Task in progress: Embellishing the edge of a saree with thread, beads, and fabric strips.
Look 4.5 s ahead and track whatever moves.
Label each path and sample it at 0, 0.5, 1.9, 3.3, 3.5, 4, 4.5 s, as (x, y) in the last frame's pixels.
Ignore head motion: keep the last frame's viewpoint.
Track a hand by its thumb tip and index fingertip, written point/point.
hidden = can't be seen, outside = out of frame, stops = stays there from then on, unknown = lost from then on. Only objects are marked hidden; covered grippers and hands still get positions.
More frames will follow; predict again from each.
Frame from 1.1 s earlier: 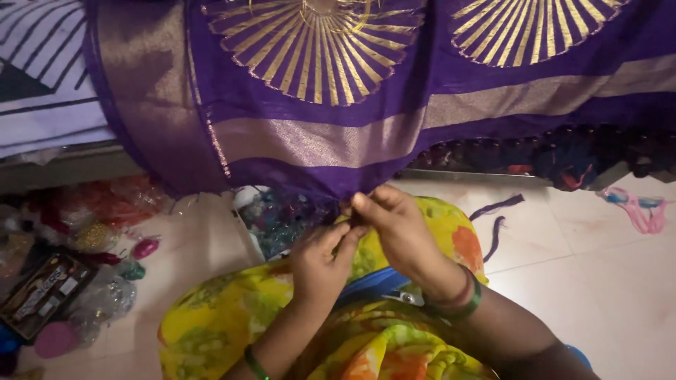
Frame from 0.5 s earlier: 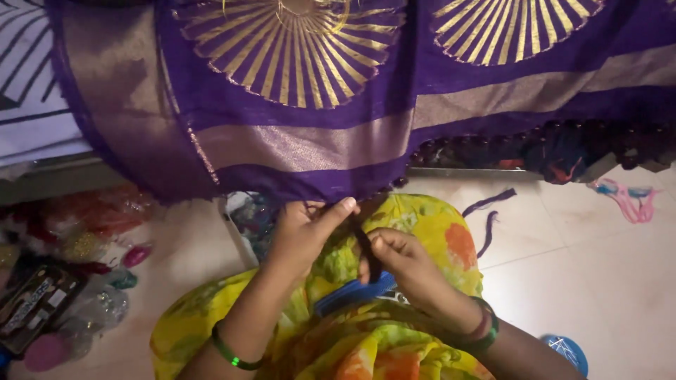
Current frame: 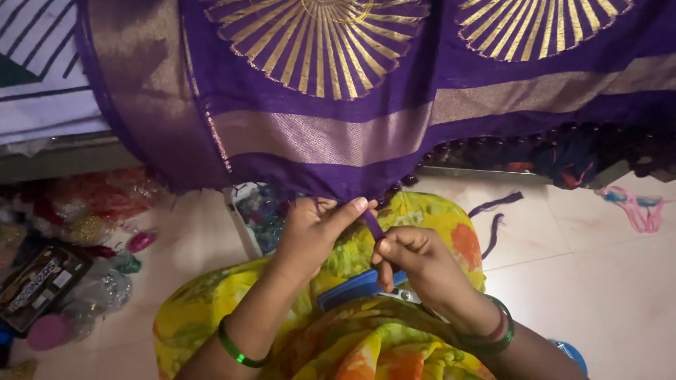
purple tassel strip: (375, 228) (362, 222) (370, 219) hidden (366, 220) (363, 221) (360, 221)
thin gold thread: hidden hidden hidden (352, 188) (358, 242) stops
left hand: (361, 204)/(369, 204) (347, 227)/(347, 219) (364, 215)/(371, 211) (364, 218)/(364, 225) (357, 212)/(366, 210) (340, 203)/(350, 200) (350, 209)/(362, 208)
right hand: (382, 243)/(378, 262) (372, 230)/(366, 247) (372, 226)/(368, 220) (370, 256)/(357, 248) (385, 262)/(372, 257) (610, 196)/(599, 207) (366, 258)/(370, 242)

